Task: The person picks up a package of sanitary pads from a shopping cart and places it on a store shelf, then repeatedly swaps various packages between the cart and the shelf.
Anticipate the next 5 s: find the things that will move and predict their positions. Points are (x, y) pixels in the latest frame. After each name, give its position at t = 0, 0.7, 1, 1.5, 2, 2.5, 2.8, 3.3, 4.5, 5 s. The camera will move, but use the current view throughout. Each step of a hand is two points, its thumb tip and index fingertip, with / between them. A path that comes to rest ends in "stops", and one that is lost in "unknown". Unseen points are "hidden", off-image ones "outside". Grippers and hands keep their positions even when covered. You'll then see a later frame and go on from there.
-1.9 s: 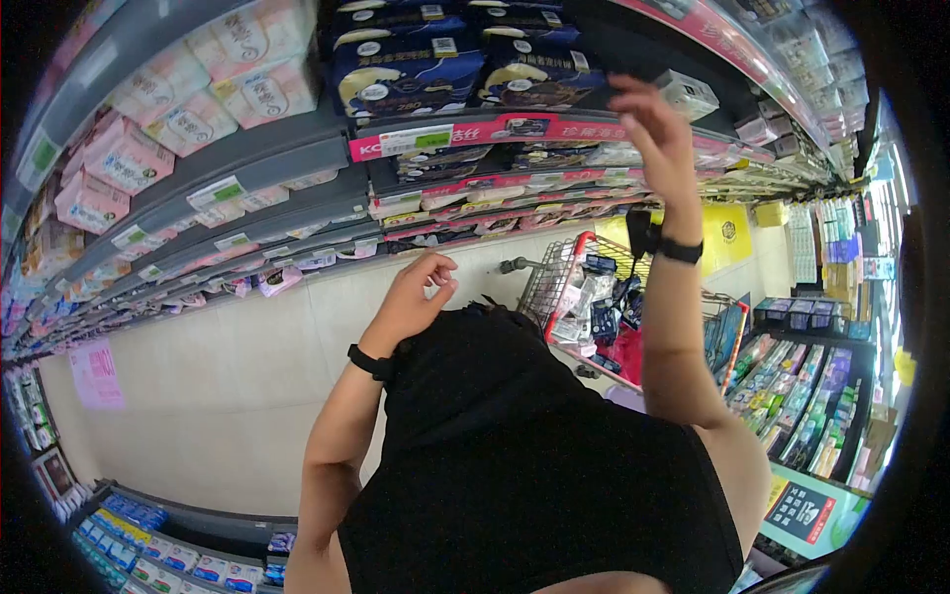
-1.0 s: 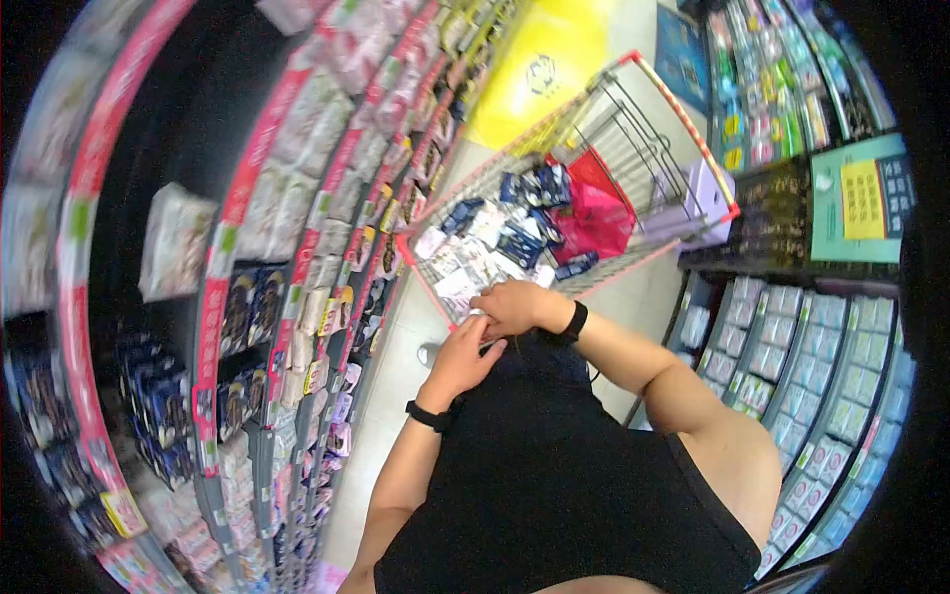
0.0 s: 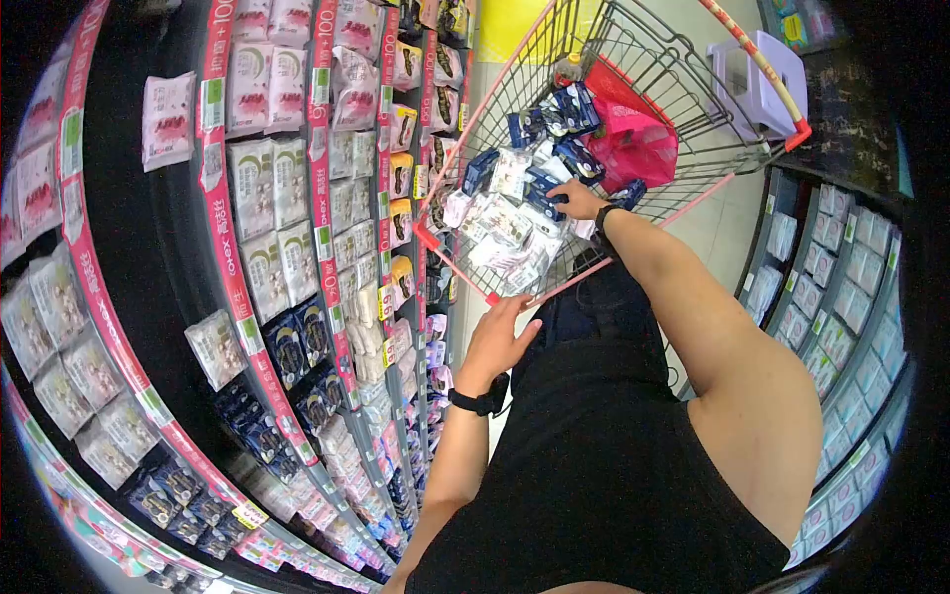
navy sanitary pad package: (545, 198) (403, 316) (360, 381) (389, 400) (383, 418) (356, 437) (356, 452) (354, 455) (347, 429) (252, 445)
left hand: (536, 322)/(527, 298) (398, 334)/(419, 308) (339, 409)/(350, 362) (347, 423)/(375, 388) (362, 428)/(376, 408) (360, 457)/(348, 442) (368, 462)/(342, 463) (360, 466)/(339, 454) (380, 438)/(357, 426) (377, 437)/(356, 431)
right hand: (555, 210)/(548, 198) (427, 353)/(424, 355) (392, 423)/(354, 435) (388, 431)/(363, 397) (377, 450)/(359, 421) (339, 441)/(332, 429) (348, 470)/(336, 448) (361, 474)/(323, 454) (345, 440)/(326, 419) (261, 446)/(233, 444)

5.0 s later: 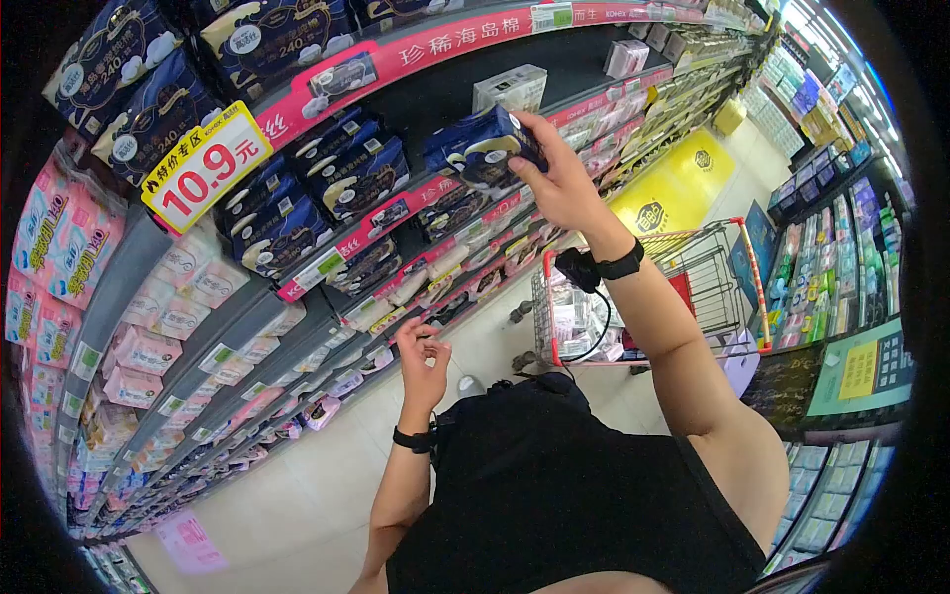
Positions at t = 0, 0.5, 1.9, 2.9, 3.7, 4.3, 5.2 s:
navy sanitary pad package: (482, 148) (417, 109) (437, 134) (389, 157) stops
left hand: (448, 343)/(419, 318) (463, 355)/(455, 340) (489, 374)/(485, 358) (477, 373)/(471, 357) (457, 378)/(449, 360) (467, 379)/(459, 363) (471, 386)/(462, 370)
right hand: (511, 164)/(509, 117) (461, 110)/(475, 74) (439, 116)/(400, 107) (346, 85)/(338, 68) (328, 86)/(329, 74) (327, 93)/(334, 88) (256, 178)/(247, 158)

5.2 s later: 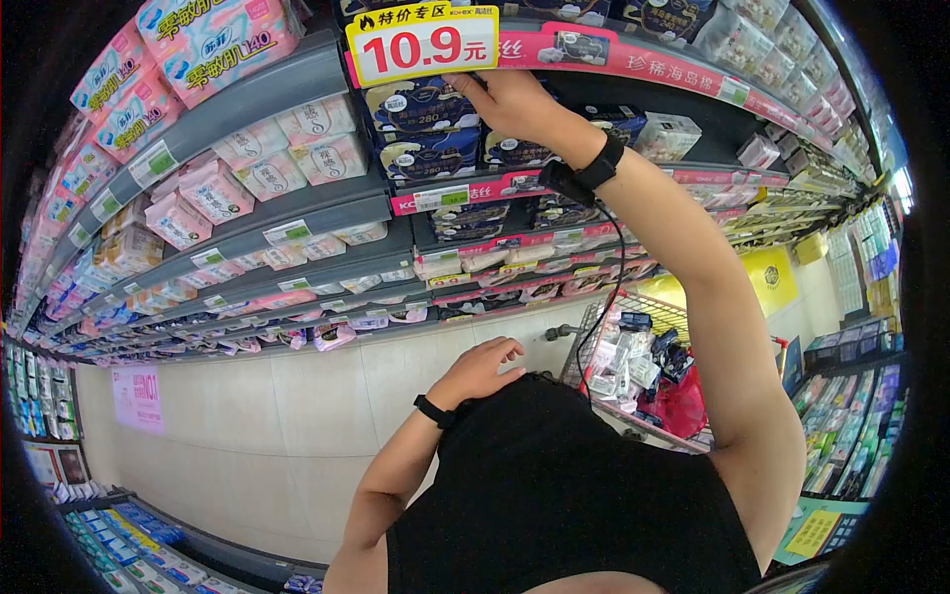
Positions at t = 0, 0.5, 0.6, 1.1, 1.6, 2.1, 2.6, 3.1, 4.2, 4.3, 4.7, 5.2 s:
navy sanitary pad package: hidden hidden hidden hidden hidden hidden hidden (676, 376) (666, 368) (674, 367) (637, 363) (613, 294)
left hand: (520, 372)/(519, 353) (525, 378)/(522, 360) (525, 378)/(522, 360) (521, 378)/(518, 360) (520, 377)/(516, 359) (538, 380)/(535, 364) (606, 397)/(608, 385) (680, 412)/(683, 402) (679, 402)/(681, 385) (668, 388)/(663, 365) (651, 367)/(646, 353) (596, 333)/(591, 320)
right hand: (448, 83)/(442, 62) (447, 104)/(445, 63) (449, 100)/(449, 60) (449, 75)/(451, 53) (436, 84)/(436, 56) (576, 168)/(593, 133) (625, 404)/(633, 389) (653, 385)/(654, 391) (674, 386)/(686, 365) (687, 387)/(694, 361) (664, 357)/(669, 326) (631, 312)/(640, 281)

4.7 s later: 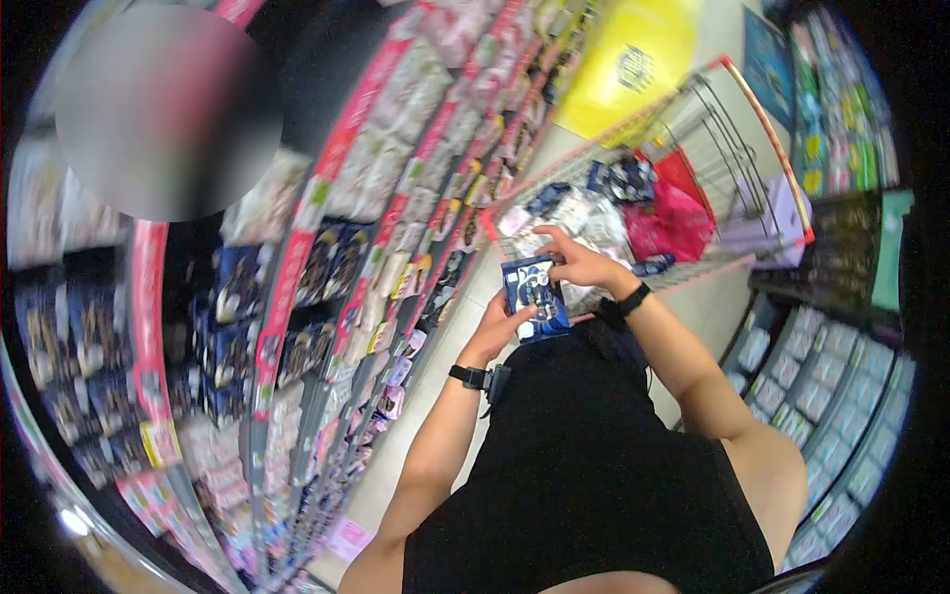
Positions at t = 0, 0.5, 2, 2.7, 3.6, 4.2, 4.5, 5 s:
navy sanitary pad package: (534, 298) (399, 330) (215, 267) hidden hidden hidden hidden hidden
left hand: (535, 308)/(529, 286) (433, 356)/(427, 341) (397, 383)/(396, 377) (424, 360)/(424, 356) (564, 301)/(559, 296) (576, 272)/(568, 271) (619, 257)/(614, 256) (556, 291)/(550, 287)
right hand: (549, 277)/(532, 233) (410, 350)/(391, 317) (205, 262)/(190, 248) (429, 313)/(432, 299) (612, 267)/(616, 265) (649, 268)/(661, 251) (651, 262)/(654, 249) (656, 264)/(665, 240)

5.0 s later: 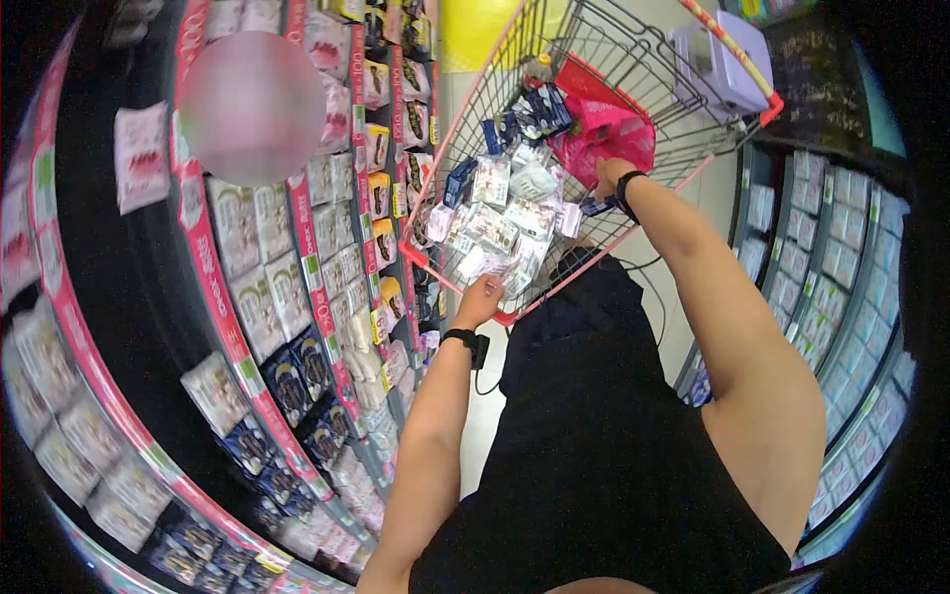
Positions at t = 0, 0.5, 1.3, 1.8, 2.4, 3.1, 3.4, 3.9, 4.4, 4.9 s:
navy sanitary pad package: (598, 203) (442, 343) (353, 461) (343, 486) (351, 484) (270, 526) (251, 507) (223, 441) stops
left hand: (502, 288)/(496, 284) (424, 314)/(425, 294) (393, 473)/(357, 470) (371, 477)/(346, 477) (373, 476)/(351, 475) (379, 499)/(367, 499) (409, 494)/(404, 490) (405, 499)/(402, 497) (403, 492)/(400, 490) (403, 490)/(400, 486)
right hand: (602, 201)/(604, 163) (474, 340)/(427, 314) (362, 429)/(340, 410) (339, 474)/(320, 456) (364, 473)/(335, 458) (278, 504)/(256, 524) (249, 482)/(234, 504) (202, 431)/(191, 433) (204, 439)/(195, 432) (208, 440)/(201, 432)

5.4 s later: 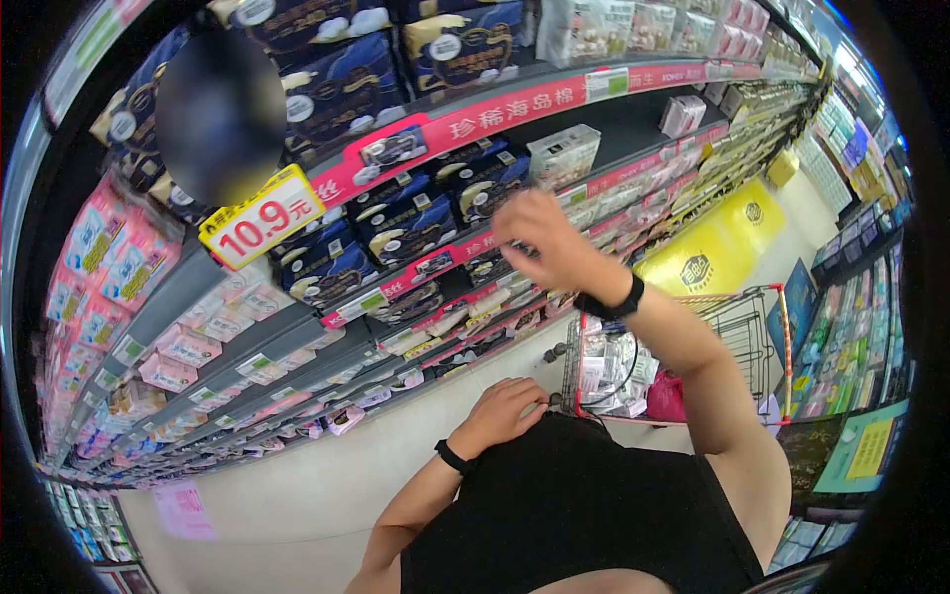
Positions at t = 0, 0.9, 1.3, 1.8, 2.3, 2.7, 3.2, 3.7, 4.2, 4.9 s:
navy 280 sanitary pad package: hidden (659, 329) (659, 329) (659, 329) (659, 335) (663, 317) (563, 345) (484, 341) (478, 356) (408, 347)
left hand: (543, 407)/(541, 400) (668, 414)/(673, 399) (697, 408)/(700, 396) (702, 381)/(702, 369) (683, 392)/(683, 380) (649, 345)/(642, 340) (565, 353)/(543, 307) (463, 382)/(431, 348) (498, 389)/(475, 353) (399, 371)/(362, 353)
right hand: (509, 252)/(503, 238) (641, 367)/(642, 358) (645, 376)/(641, 369) (655, 339)/(651, 319) (651, 350)/(647, 344) (652, 355)/(657, 340) (588, 378)/(587, 370) (506, 360)/(504, 326) (483, 386)/(480, 324) (435, 358)/(431, 299)

